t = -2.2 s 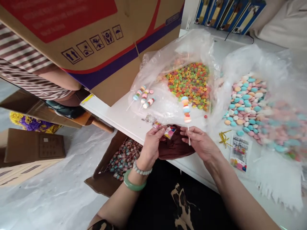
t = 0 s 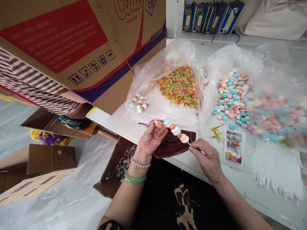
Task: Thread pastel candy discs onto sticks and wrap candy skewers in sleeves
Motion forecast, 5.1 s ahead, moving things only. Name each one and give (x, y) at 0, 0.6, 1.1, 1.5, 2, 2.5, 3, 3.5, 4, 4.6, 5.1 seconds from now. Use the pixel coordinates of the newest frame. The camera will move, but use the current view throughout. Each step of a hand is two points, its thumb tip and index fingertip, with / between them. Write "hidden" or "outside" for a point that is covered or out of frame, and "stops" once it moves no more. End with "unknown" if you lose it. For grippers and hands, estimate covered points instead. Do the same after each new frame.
pastel candy skewer: (177, 132) (174, 136) (173, 138) (169, 140) (171, 135) (175, 135) (172, 134) (174, 137) stops
clear printed candy sleeve: (156, 124) (152, 124) (154, 128) (156, 125) (161, 126) (162, 124) (167, 126) (160, 128) (160, 129) (162, 130) (166, 130)
left hand: (154, 121)/(155, 123) (152, 123)/(152, 123) (156, 128)/(157, 128) (157, 126)/(161, 127) (163, 126)/(167, 128) (166, 125)/(168, 128) (172, 130)/(175, 131) (165, 126)/(168, 126) (165, 131)/(168, 127) (166, 128)/(171, 129) (170, 132)/(176, 132)
right hand: (191, 147)/(190, 150) (193, 148)/(189, 151) (187, 149)/(188, 152) (186, 149)/(186, 153) (183, 150)/(184, 153) (191, 148)/(189, 153) (183, 151)/(184, 155) (189, 149)/(189, 153) (189, 150)/(190, 152) (186, 149)/(186, 153) (185, 150)/(186, 151)

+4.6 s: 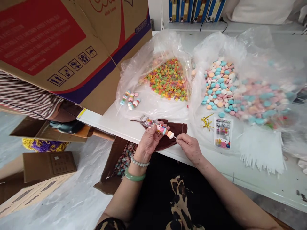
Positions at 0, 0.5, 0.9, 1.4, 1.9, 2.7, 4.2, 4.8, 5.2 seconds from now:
pastel candy skewer: (164, 131) (164, 131) (167, 128) (168, 127) (167, 130) (171, 129) (166, 126) (166, 124) (168, 122)
clear printed candy sleeve: (153, 125) (156, 124) (161, 125) (164, 124) (163, 128) (169, 127) (163, 124) (164, 122) (166, 120)
left hand: (156, 122)/(162, 122) (160, 125)/(167, 125) (165, 126)/(169, 126) (164, 125)/(167, 122) (164, 124)/(164, 124) (170, 125)/(172, 125) (165, 123)/(170, 125) (175, 134)/(173, 138) (178, 135)/(177, 134)
right hand: (177, 140)/(178, 144) (176, 141)/(177, 142) (177, 138)/(178, 141) (177, 137)/(177, 139) (177, 137)/(179, 140) (180, 135)/(182, 143) (180, 138)/(180, 142) (178, 138)/(177, 141) (179, 137)/(173, 132)

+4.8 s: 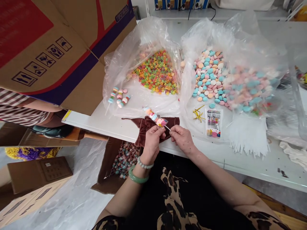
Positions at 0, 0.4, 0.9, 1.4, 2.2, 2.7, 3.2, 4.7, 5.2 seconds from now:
pastel candy skewer: (156, 119) (158, 118) (156, 122) (162, 126) (166, 110) (198, 127) (182, 109) (175, 111) (192, 111)
clear printed candy sleeve: (155, 118) (157, 116) (153, 120) (161, 124) (165, 108) (200, 125) (182, 108) (176, 109) (193, 109)
gold twist tie: hidden hidden hidden hidden hidden hidden hidden (201, 115) (188, 119)
left hand: (167, 128)/(164, 132) (169, 129)/(168, 128) (166, 125)/(166, 124) (169, 134)/(171, 135) (176, 116)/(178, 116) (198, 135)/(195, 142) (182, 119)/(179, 126) (175, 119)/(174, 123) (192, 119)/(187, 126)
right hand: (169, 132)/(170, 135) (171, 131)/(165, 127) (172, 134)/(170, 133) (161, 137)/(167, 144) (173, 119)/(171, 124) (197, 123)/(194, 125) (206, 108)/(200, 108) (207, 115)/(203, 117) (192, 121)/(189, 124)

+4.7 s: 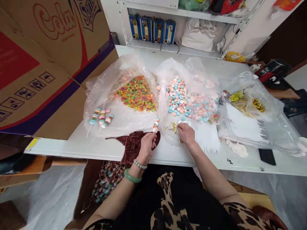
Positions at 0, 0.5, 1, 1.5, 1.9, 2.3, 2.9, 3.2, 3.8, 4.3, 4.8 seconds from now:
pastel candy skewer: (155, 127) (167, 126) (172, 136) (163, 144) (155, 150) (153, 163) hidden hidden hidden hidden hidden
clear printed candy sleeve: (156, 126) (168, 125) (173, 136) (163, 145) (155, 152) (153, 163) hidden hidden hidden hidden hidden
gold twist tie: (176, 127) (165, 132) (168, 144) (162, 142) (157, 140) hidden hidden hidden hidden hidden hidden
clear printed candy sleeve: hidden hidden hidden hidden hidden hidden (186, 132) (186, 132) (185, 131) (195, 134) (156, 134)
left hand: (156, 134)/(155, 137) (168, 133)/(165, 139) (168, 141)/(166, 148) (162, 141)/(163, 145) (156, 134)/(162, 141) (152, 168)/(151, 167) unknown
right hand: (180, 127)/(177, 129) (168, 134)/(167, 137) (165, 145)/(163, 138) (166, 143)/(165, 149) (158, 139)/(161, 144) (153, 166)/(156, 167) (211, 141)/(211, 139) (209, 137)/(208, 135) (186, 134)/(190, 130) (197, 133)/(196, 132) (160, 138)/(162, 138)

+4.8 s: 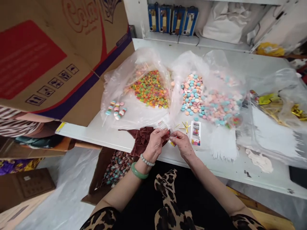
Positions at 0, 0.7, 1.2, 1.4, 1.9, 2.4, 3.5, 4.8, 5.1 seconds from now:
pastel candy skewer: (121, 114) (121, 114) (125, 115) (134, 116) (142, 116) (147, 121) (156, 130) (164, 124) (155, 131)
clear printed candy sleeve: (166, 132) (119, 132) (100, 139) (102, 127) (117, 125) (131, 123) (145, 136) (140, 134) (147, 134)
pink candy disc: (122, 104) (122, 104) (122, 104) (122, 104) (128, 109) (136, 115) (148, 124) (160, 117) (152, 124)
left hand: (169, 130)/(166, 132) (118, 127)/(121, 131) (100, 132)/(101, 134) (104, 122)/(100, 122) (121, 105)/(123, 106) (136, 112)/(138, 115) (147, 122)/(150, 123) (132, 121)/(140, 123) (148, 128)/(147, 124)
right hand: (170, 137)/(172, 137) (124, 130)/(128, 134) (121, 122)/(120, 124) (138, 119)/(136, 119) (148, 117)/(147, 118) (153, 123)/(155, 125) (164, 136)/(163, 139) (163, 135)/(164, 136) (154, 142)/(156, 142)

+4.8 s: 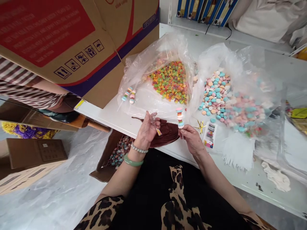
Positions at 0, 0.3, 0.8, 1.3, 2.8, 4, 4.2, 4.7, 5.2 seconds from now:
pastel candy skewer: (180, 119) (172, 125) (183, 123) (176, 125) (176, 116) (178, 124) (176, 126) stops
clear printed candy sleeve: (155, 125) (165, 127) (175, 126) (170, 127) (167, 119) (159, 114) (160, 114) (168, 119) (169, 121)
pink candy disc: (179, 112) (171, 117) (182, 115) (177, 119) (177, 108) (171, 117) (170, 119) hidden hidden
left hand: (150, 111)/(157, 114) (168, 121)/(166, 116) (156, 137)/(155, 137) (152, 140)/(155, 140) (170, 121)/(170, 123) (159, 114)/(162, 117) (162, 115)/(163, 116) (174, 124)/(173, 122) (177, 126)/(177, 126)
right hand: (180, 131)/(180, 131) (171, 136)/(172, 136) (182, 134)/(184, 134) (174, 133)/(177, 133) (178, 128)/(179, 130) (187, 136)/(184, 138) (187, 136)/(182, 137) (177, 138)/(178, 139) (179, 133)/(176, 136)

